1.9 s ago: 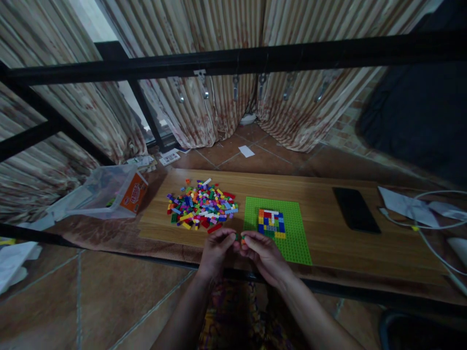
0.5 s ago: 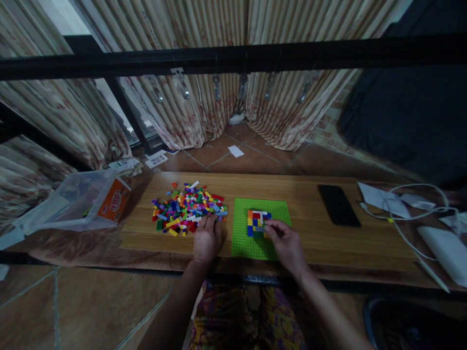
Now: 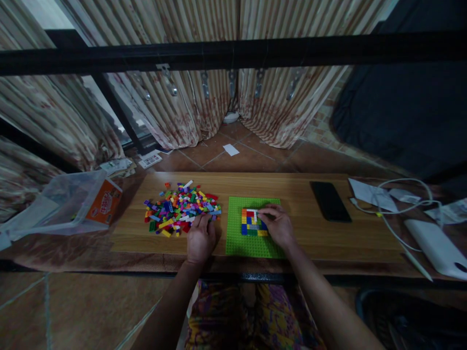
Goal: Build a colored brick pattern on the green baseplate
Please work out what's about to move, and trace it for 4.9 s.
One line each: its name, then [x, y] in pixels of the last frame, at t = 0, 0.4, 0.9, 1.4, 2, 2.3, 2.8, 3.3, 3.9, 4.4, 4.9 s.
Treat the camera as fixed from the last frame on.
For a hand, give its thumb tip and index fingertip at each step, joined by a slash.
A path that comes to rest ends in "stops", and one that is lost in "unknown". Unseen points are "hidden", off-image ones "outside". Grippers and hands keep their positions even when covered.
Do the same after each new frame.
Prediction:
small gray-blue brick: hidden hidden hidden hidden [205, 221] [207, 221] [229, 230] [261, 216] stops
left hand: [211, 223]/[214, 217] [211, 223]/[213, 217] [211, 224]/[214, 217] [209, 225]/[212, 217] [199, 226]/[204, 221] [200, 226]/[205, 222] stops
right hand: [259, 214]/[258, 213] [258, 213]/[258, 211] [258, 214]/[258, 211] [263, 216]/[262, 215] [216, 224]/[209, 223] [211, 224]/[207, 222] [231, 230]/[229, 231] [263, 216]/[263, 216] stops

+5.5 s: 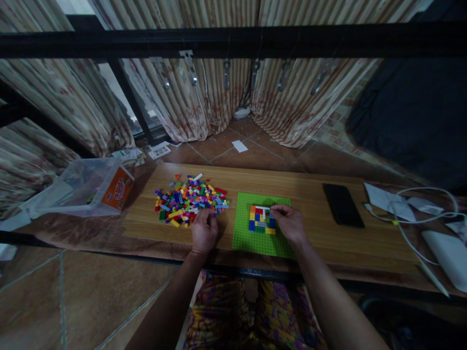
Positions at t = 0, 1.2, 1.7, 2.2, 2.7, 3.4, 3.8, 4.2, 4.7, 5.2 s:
small blue-gray brick: hidden hidden [213, 214] [213, 213] [215, 213] [272, 222] [271, 214] [266, 213] [266, 213] [270, 213]
right hand: [271, 210]/[270, 210] [269, 210]/[267, 211] [222, 217]/[214, 214] [218, 214]/[213, 215] [219, 217]/[214, 217] [271, 222]/[270, 220] [274, 216]/[270, 213] [269, 215]/[265, 215] [271, 215]/[264, 213] [273, 215]/[270, 211]

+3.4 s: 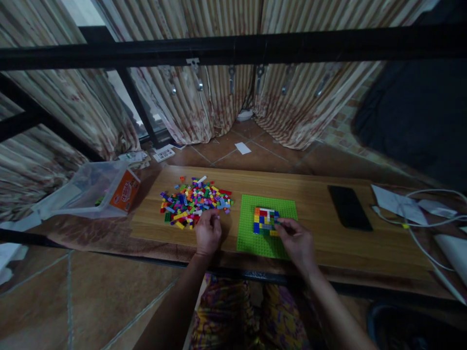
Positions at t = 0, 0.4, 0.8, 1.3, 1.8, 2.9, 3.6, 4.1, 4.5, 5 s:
small blue-gray brick: [277, 225] [275, 216] [271, 216] [270, 216] [274, 215] [274, 214] hidden hidden hidden hidden
small green brick: hidden hidden hidden hidden hidden hidden hidden [195, 202] [204, 214] [270, 242]
left hand: [216, 218]/[219, 216] [216, 217]/[219, 216] [216, 217]/[219, 216] [216, 218]/[219, 215] [216, 217]/[220, 215] [217, 218]/[220, 215] [211, 215]/[217, 211] [195, 204]/[199, 199] [211, 211]/[213, 209] [275, 244]/[270, 250]
right hand: [276, 225]/[275, 222] [278, 218]/[274, 215] [274, 217]/[270, 217] [276, 217]/[268, 215] [278, 217]/[274, 213] [275, 212]/[275, 211] [294, 225]/[293, 223] [293, 224]/[292, 222] [293, 223]/[290, 221] [276, 248]/[267, 246]

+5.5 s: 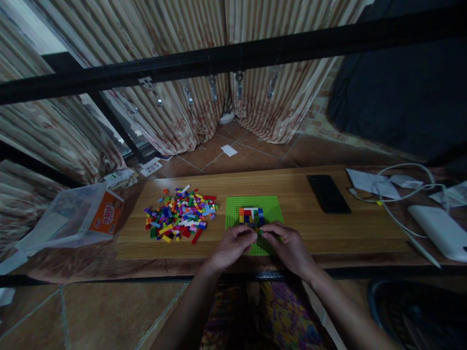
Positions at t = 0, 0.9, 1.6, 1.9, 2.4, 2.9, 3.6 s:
small green brick: [258, 231] [259, 213] stops
left hand: [258, 234]/[255, 241] [237, 230]/[239, 231] stops
right hand: [263, 233]/[258, 233] [259, 214]/[258, 216] stops

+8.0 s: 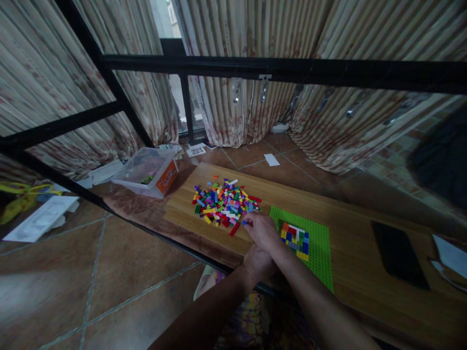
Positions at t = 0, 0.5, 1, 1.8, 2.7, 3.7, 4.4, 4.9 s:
small purple brick: [244, 224] [243, 221] [246, 220] [318, 238] [307, 231] stops
right hand: [247, 225]/[243, 224] [245, 222]/[238, 223] [248, 222]/[239, 218] [315, 242]/[314, 234] [304, 236]/[301, 227] [308, 234]/[303, 231] stops

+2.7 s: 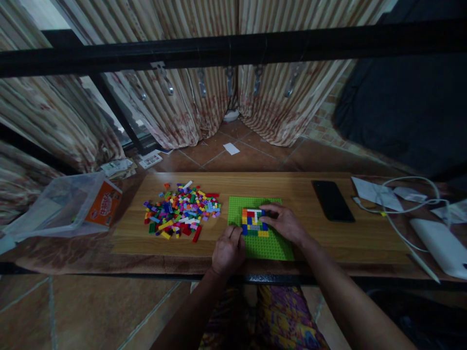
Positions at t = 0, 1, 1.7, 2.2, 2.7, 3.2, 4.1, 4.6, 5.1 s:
small white brick: hidden hidden hidden hidden hidden hidden [183, 221] [195, 220] [203, 220]
left hand: [240, 236]/[244, 232] [241, 236]/[244, 233] [241, 236]/[244, 234] [241, 237]/[245, 234] [242, 239]/[244, 234] [244, 242]/[246, 236] [252, 248]/[252, 238] stops
right hand: [261, 218]/[259, 209] [265, 214]/[261, 212] [264, 213]/[261, 212] [264, 213]/[261, 213] [263, 218]/[261, 213] [246, 220]/[244, 213] [187, 230]/[180, 230] [199, 221]/[195, 222] [204, 222]/[200, 221]

